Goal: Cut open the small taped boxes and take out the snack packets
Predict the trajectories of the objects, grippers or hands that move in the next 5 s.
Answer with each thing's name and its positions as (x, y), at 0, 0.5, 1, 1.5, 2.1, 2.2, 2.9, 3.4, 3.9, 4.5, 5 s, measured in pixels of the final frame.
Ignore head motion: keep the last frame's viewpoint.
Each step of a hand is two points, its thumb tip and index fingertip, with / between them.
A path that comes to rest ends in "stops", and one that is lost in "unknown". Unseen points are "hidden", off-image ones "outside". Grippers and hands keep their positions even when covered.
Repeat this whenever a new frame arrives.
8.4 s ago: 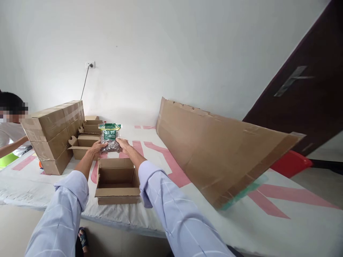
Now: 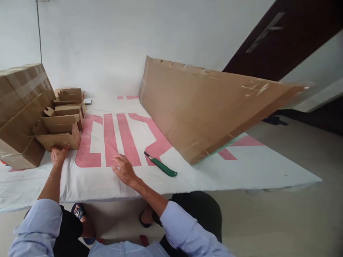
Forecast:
small cardboard box: (59, 134) (57, 140) (55, 142) stops
small cardboard box: hidden hidden hidden (21, 191) (21, 191) (21, 191) (21, 191) (22, 187) (25, 188) (26, 186) (38, 184)
left hand: (69, 145)/(58, 146) (66, 150)/(58, 151) (73, 166)/(74, 164) (65, 189)/(69, 185) (87, 200)/(92, 198) (86, 199)/(91, 198) (42, 199)/(39, 194) outside outside (0, 186)/outside (15, 184)/(4, 191)
right hand: (112, 165)/(109, 162) (156, 167)/(158, 166) (158, 167)/(159, 166) (159, 169)/(160, 168) (160, 169)/(162, 168) (160, 169)/(162, 168) (158, 167)/(161, 165) stops

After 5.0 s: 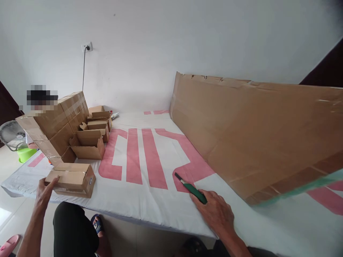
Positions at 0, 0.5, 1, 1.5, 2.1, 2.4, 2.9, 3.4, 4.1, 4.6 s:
green utility knife: (192, 189) (192, 190) (193, 192) (194, 193) (168, 179) (147, 177) (146, 178) (146, 176) (127, 174) (116, 171)
small cardboard box: (71, 180) (96, 183) (100, 185) (104, 185) (111, 183) (116, 184) (120, 184) stops
left hand: (58, 175)/(52, 179) (78, 180)/(77, 177) (82, 181)/(80, 171) (82, 183)/(83, 174) (88, 180)/(90, 172) (92, 182)/(95, 173) (95, 185)/(97, 176) (97, 185)/(99, 172) stops
right hand: (194, 194)/(197, 192) (194, 195)/(196, 193) (194, 197)/(196, 196) (194, 197)/(196, 197) (172, 179)/(168, 186) (149, 178)/(145, 182) (149, 179)/(146, 183) (148, 178)/(146, 182) (132, 177)/(133, 178) (120, 172)/(120, 175)

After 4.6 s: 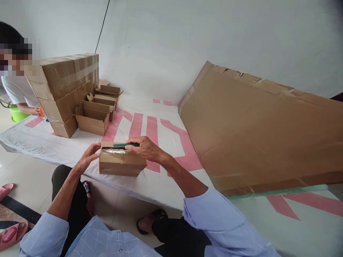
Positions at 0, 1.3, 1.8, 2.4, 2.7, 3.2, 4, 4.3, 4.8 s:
green utility knife: (122, 146) (126, 140) (139, 142) (141, 143) (145, 142) (156, 143) (180, 160) (169, 170) (206, 184)
left hand: (100, 153)/(102, 146) (103, 155)/(103, 144) (103, 154)/(102, 144) (103, 154)/(102, 144) (103, 155)/(103, 142) (103, 153)/(105, 143) (103, 152)/(103, 140) (100, 147)/(101, 144) (105, 152)/(106, 138)
right hand: (127, 147)/(125, 150) (126, 140)/(128, 144) (132, 141)/(137, 143) (128, 142)/(135, 143) (133, 142)/(138, 145) (149, 140)/(152, 144) (176, 162)/(170, 157) (167, 176)/(164, 169) (146, 158)/(144, 156)

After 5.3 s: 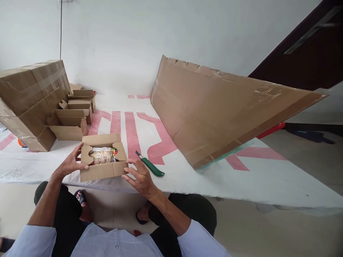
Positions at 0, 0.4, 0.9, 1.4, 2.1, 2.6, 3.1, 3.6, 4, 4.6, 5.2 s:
red rice cracker packet: (103, 155) (103, 155) (103, 155) (103, 155) (103, 155) (103, 155) (99, 158) (101, 156) (103, 152) (103, 134) (105, 124)
left hand: (89, 166)/(86, 142) (90, 162)/(88, 145) (86, 152)/(87, 142) (82, 158)/(85, 153) (93, 162)/(91, 150) (94, 163)/(89, 147) (96, 166)/(89, 147) (97, 165)/(89, 145) (101, 163)/(91, 140) (98, 148)/(97, 131) (97, 135)/(94, 127)
right hand: (123, 173)/(123, 172) (119, 170)/(121, 169) (129, 153)/(127, 145) (132, 157)/(128, 155) (115, 160)/(118, 153) (115, 157)/(118, 153) (114, 160)/(116, 156) (115, 149)/(115, 153) (118, 142)/(118, 145) (117, 116)/(119, 118) (122, 98)/(127, 90)

